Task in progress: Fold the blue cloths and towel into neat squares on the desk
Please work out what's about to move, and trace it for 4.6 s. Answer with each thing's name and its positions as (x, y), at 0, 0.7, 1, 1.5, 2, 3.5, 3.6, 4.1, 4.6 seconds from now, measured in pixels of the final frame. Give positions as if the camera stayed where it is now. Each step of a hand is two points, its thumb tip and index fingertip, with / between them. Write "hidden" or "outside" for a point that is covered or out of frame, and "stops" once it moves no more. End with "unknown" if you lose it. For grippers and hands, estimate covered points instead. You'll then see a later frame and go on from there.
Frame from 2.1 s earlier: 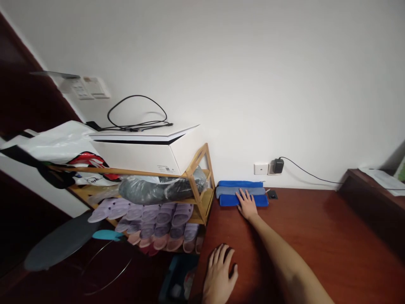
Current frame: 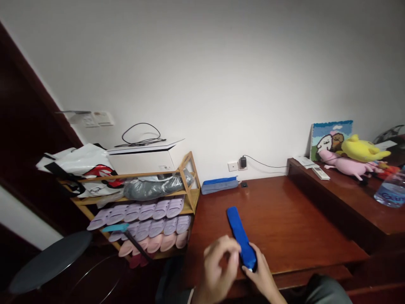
blue cloth with white tag: (240, 236) (230, 233) (230, 233) (231, 236) (231, 236) (241, 252) (244, 244) (243, 243) (263, 210)
left hand: (231, 244)/(232, 238) (223, 247)/(221, 237) (218, 239)/(217, 235) (235, 242)/(230, 240) (200, 206)/(197, 207) (248, 212)/(250, 215) (248, 217)/(252, 218) (192, 195)/(194, 192) (182, 199)/(179, 195)
right hand: (247, 268)/(250, 245) (237, 260)/(235, 256) (235, 247)/(232, 247) (235, 236)/(230, 238) (256, 202)/(252, 203) (254, 207)/(243, 201) (242, 217)/(235, 203) (283, 186)/(281, 189) (331, 185)/(336, 187)

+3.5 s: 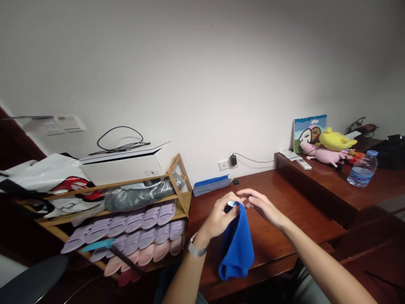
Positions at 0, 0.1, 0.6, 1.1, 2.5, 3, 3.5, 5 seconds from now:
blue cloth with white tag: (238, 245) (240, 237) (239, 237) (256, 203) (246, 219) (251, 232) (250, 233) (248, 228)
left hand: (241, 206)/(244, 209) (241, 211)/(246, 212) (184, 197)/(186, 194) (173, 203)/(170, 200) (196, 253)/(201, 250) (193, 287)/(200, 277) (192, 296)/(198, 276) (204, 225)/(201, 216)
right hand: (246, 201)/(236, 197) (236, 212)/(229, 200) (272, 179)/(270, 181) (312, 173)/(316, 174) (307, 223)/(302, 224) (318, 240)/(313, 239) (326, 249)/(316, 242) (284, 204)/(285, 197)

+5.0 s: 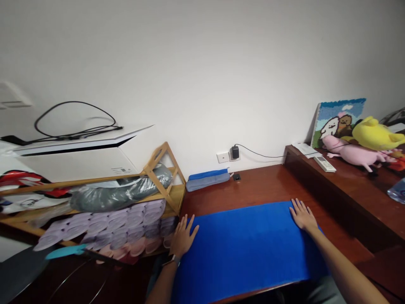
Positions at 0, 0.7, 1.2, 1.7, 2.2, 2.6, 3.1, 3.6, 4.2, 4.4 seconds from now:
left hand: (197, 226)/(193, 215) (195, 227)/(192, 215) (195, 226)/(192, 215) (204, 251)/(206, 236) (200, 262)/(202, 244) (198, 259)/(200, 242) (199, 228)/(198, 216) stops
right hand: (291, 208)/(293, 200) (223, 227)/(225, 214) (295, 209)/(296, 200) (220, 252)/(220, 233) (292, 244)/(292, 229) (307, 241)/(307, 226) (226, 222)/(226, 210) (289, 206)/(291, 198) (219, 228)/(219, 215) (229, 225)/(230, 213)

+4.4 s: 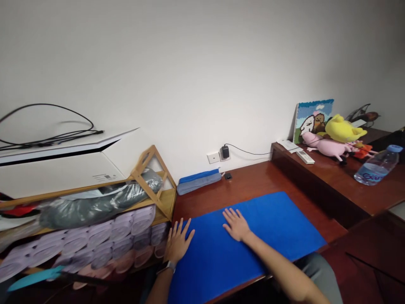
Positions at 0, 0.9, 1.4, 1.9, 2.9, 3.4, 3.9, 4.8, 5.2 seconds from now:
blue cloth with white tag: (244, 241) (244, 241) (244, 241) (244, 241) (244, 241) (245, 233) (242, 248) (211, 260) (211, 262)
left hand: (193, 231)/(189, 219) (192, 229)/(184, 220) (191, 230)/(184, 220) (190, 229)/(183, 219) (318, 248)/(313, 240) (324, 243)/(326, 237) (307, 245)/(306, 244) outside outside
right hand: (224, 224)/(224, 212) (272, 196)/(274, 189) (211, 229)/(210, 217) (279, 198)/(279, 190) (286, 192)/(280, 189) (285, 192)/(281, 192) unknown

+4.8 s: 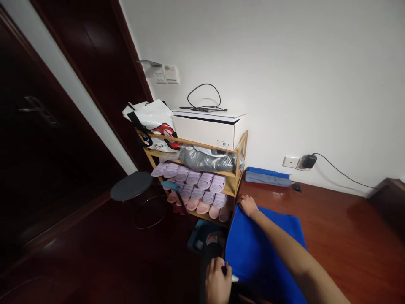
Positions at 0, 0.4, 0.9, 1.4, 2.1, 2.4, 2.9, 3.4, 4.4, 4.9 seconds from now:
blue cloth with white tag: (266, 249) (268, 252) (282, 247) (359, 266) (400, 287) outside outside outside outside outside
left hand: (224, 263)/(227, 269) (224, 269)/(228, 271) (240, 234)/(238, 234) (288, 199)/(284, 196) (306, 217)/(307, 218) (295, 213)/(306, 218) (314, 238)/(307, 222) (313, 219)/(314, 219) (345, 226)/(343, 227) (307, 204)/(302, 200)
right hand: (240, 204)/(237, 205) (247, 202)/(244, 201) (317, 204)/(312, 202) outside outside outside outside outside outside outside

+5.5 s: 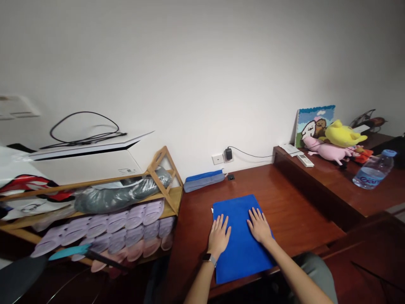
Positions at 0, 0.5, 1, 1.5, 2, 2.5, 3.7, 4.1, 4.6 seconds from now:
left hand: (229, 227)/(228, 216) (230, 229)/(227, 218) (231, 230)/(229, 219) (236, 232)/(235, 219) (237, 233)/(235, 220) (251, 213)/(250, 205) (250, 212)/(247, 202) (223, 217)/(219, 207) (218, 218)/(212, 210)
right hand: (248, 220)/(248, 211) (248, 219)/(250, 209) (243, 230)/(244, 216) (254, 222)/(256, 211) (250, 210)/(251, 202) (252, 211)/(253, 202) stops

